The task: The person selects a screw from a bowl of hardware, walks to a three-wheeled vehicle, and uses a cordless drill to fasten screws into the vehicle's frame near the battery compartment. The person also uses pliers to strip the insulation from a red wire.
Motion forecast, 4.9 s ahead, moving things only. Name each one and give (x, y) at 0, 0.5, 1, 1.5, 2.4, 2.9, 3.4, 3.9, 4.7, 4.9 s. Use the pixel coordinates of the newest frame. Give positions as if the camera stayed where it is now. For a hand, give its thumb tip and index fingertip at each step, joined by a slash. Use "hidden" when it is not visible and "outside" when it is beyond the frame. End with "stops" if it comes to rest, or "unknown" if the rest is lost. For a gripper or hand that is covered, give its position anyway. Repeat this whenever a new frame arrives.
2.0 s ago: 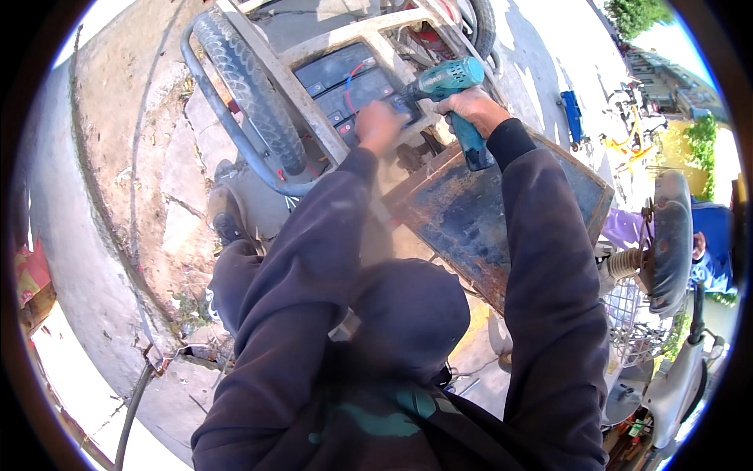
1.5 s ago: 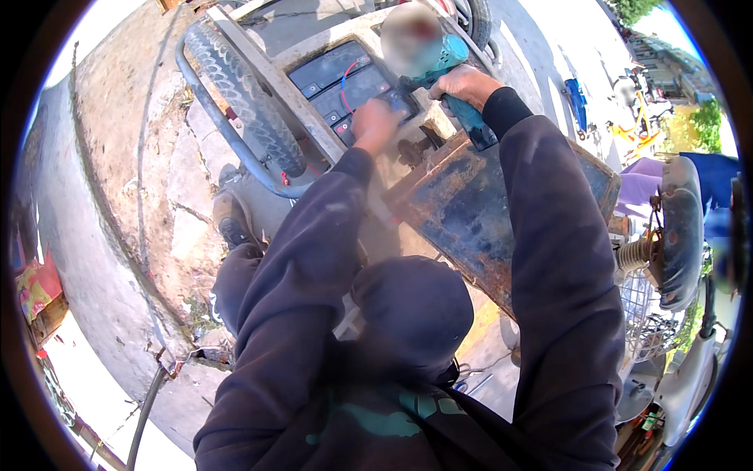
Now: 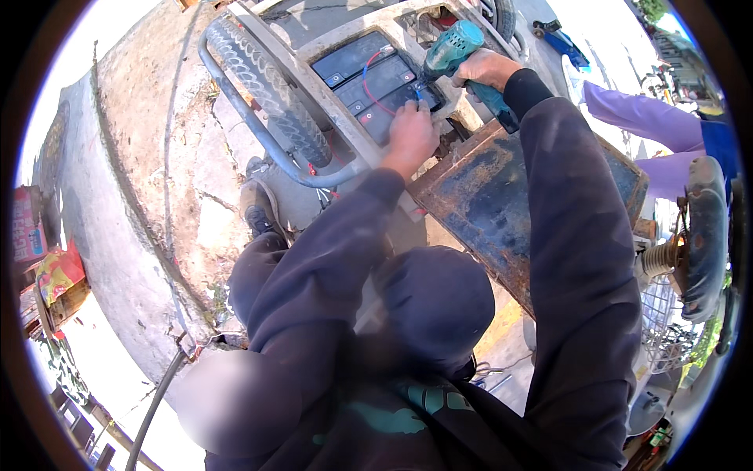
teal cordless drill: (454, 49) (454, 51) (451, 36) (430, 96) (445, 267) (436, 213) (407, 334) (416, 302) (528, 294) (556, 227)
small silver screw: hidden hidden hidden hidden hidden hidden (84, 309) (87, 349) hidden hidden
left hand: (437, 123)/(426, 110) (436, 129)/(424, 104) (416, 135)/(417, 119) (293, 209)/(291, 204) (341, 259)/(340, 257) (276, 196)/(273, 184) (85, 340)/(70, 284) (92, 378)/(76, 317) (237, 186)/(245, 160) (303, 221)/(303, 217)
right hand: (455, 81)/(461, 83) (469, 78)/(471, 73) (474, 55)/(459, 36) (327, 24)/(331, 21) (470, 164)/(388, 157) (399, 231)/(350, 213) (359, 396)/(322, 334) (364, 337)/(360, 319) (561, 277)/(462, 292) (606, 224)/(562, 191)

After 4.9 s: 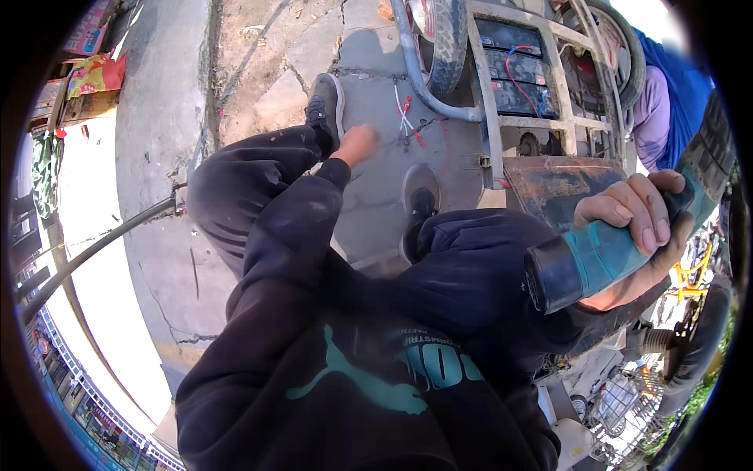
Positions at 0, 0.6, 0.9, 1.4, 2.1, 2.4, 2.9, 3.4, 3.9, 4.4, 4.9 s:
teal cordless drill: (665, 210) (658, 204) (671, 195) (659, 209) (638, 185) (632, 177) (627, 111) (577, 89) (570, 98) (562, 91) (546, 80)
short wire with red connector: (406, 106) (406, 106) (398, 122) (449, 16) outside outside (552, 31) (522, 89) (513, 91) (507, 85) (508, 86)
left hand: (380, 139)/(380, 137) (407, 137)/(402, 135) (394, 140)/(392, 143) (419, 55)/(431, 43) outside outside (532, 46)/(534, 36) (514, 114)/(510, 110) (509, 140)/(506, 140) (511, 133)/(507, 134) (513, 133)/(504, 134)
right hand: (686, 229)/(683, 179) (686, 222)/(671, 162) (680, 230)/(676, 172) (650, 213)/(637, 180) (599, 193)/(586, 157) (593, 182)/(582, 146) (594, 111)/(598, 100) (554, 111)/(564, 98) (551, 116)/(554, 108) (544, 110)/(549, 100) (543, 101)/(544, 94)

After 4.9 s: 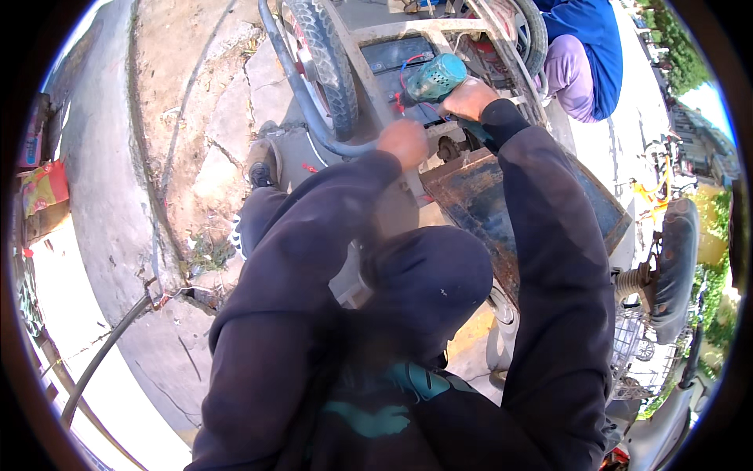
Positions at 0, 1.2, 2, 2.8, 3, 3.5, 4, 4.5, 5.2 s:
teal cordless drill: (437, 80) (425, 71) (418, 79) (433, 128) (440, 155) (494, 142) (472, 143) (517, 170) (523, 175)
left hand: (419, 144)/(412, 148) (379, 91)/(374, 88) (377, 89)/(375, 86) (330, 180)/(330, 173) (323, 220)/(325, 219) (342, 237)/(343, 237) (330, 200)/(330, 200) (279, 4)/outside outside
right hand: (439, 101)/(440, 93) (439, 105)/(446, 99) (447, 90)/(439, 74) outside (491, 36)/(465, 31) (478, 149)/(447, 139) (422, 163)/(401, 164) (466, 219)/(448, 172) (470, 215)/(455, 146)

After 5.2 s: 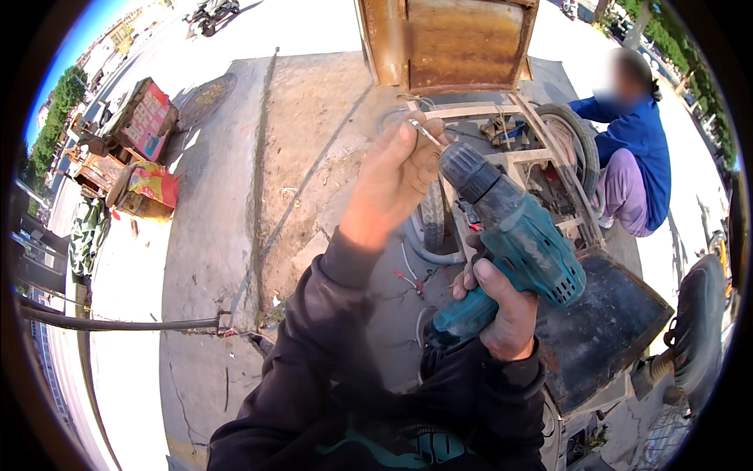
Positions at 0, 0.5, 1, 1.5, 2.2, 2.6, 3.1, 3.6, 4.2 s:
teal cordless drill: (520, 245) (498, 272) (518, 238) (578, 246) (549, 256) (531, 257) (512, 252) (510, 223) (501, 181)
left hand: (405, 125)/(425, 117) (403, 127)/(421, 117) (413, 129)/(431, 119) (476, 161)/(471, 154) (465, 194)/(460, 189) (482, 214)/(480, 210) (476, 210)/(475, 205) (476, 211)/(475, 205) (464, 206)/(462, 203)
right hand: (485, 265)/(483, 232) (461, 271)/(474, 249) (483, 251)/(471, 233) (576, 250)/(556, 230) (540, 243)/(532, 241) (515, 245)/(513, 245) (489, 246)/(490, 248) (491, 236)/(508, 225) (495, 210)/(502, 214)

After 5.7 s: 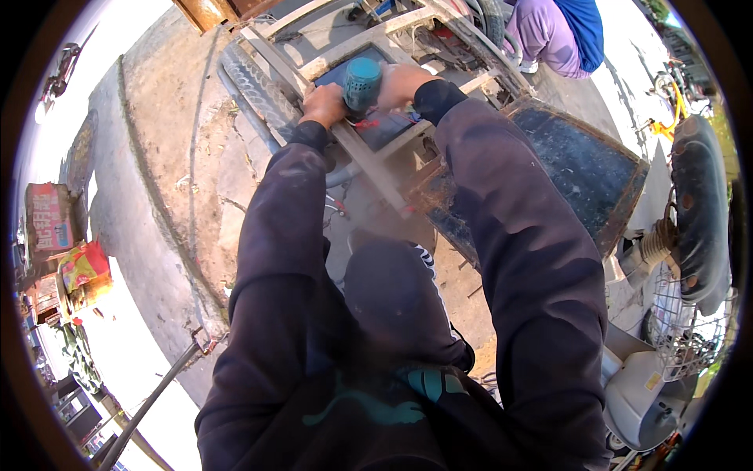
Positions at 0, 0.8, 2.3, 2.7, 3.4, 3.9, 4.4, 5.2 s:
teal cordless drill: (362, 85) (357, 80) (354, 77) (331, 97) (380, 84) (420, 59) (330, 225) (313, 249)
left hand: (344, 104)/(342, 101) (343, 103)/(337, 98) (378, 142)/(360, 127) (379, 144)/(355, 124) (348, 144)/(346, 130) (314, 201)/(315, 197) (358, 269)/(359, 266) (361, 263)/(360, 262)
right hand: (386, 102)/(392, 94) (385, 98)/(390, 92) (386, 100)/(387, 94) (367, 90)/(359, 77) (405, 77)/(389, 66) (357, 80)/(329, 57) (298, 173)/(302, 158) (275, 187)/(289, 179)

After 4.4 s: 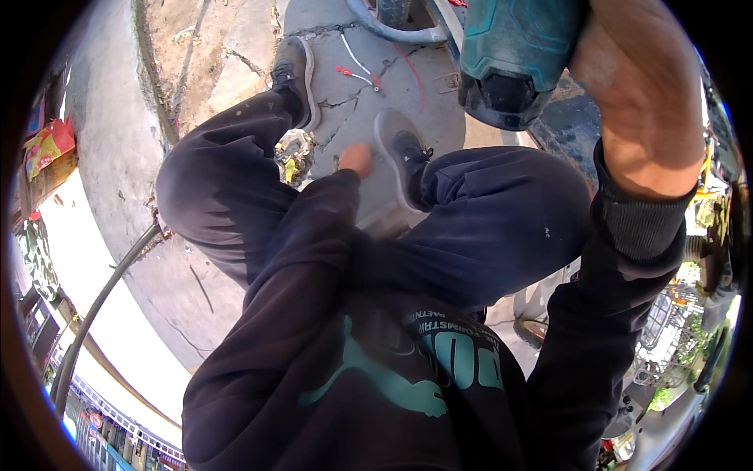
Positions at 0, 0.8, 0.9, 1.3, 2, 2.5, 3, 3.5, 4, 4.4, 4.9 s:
teal cordless drill: (518, 41) (510, 51) outside outside (636, 15) outside outside outside outside outside outside
left hand: (366, 159)/(367, 156) (373, 152)/(370, 151) (368, 153)/(364, 151) (362, 156)/(365, 137) unknown
right hand: outside outside outside outside outside outside outside (464, 1)/outside outside outside outside

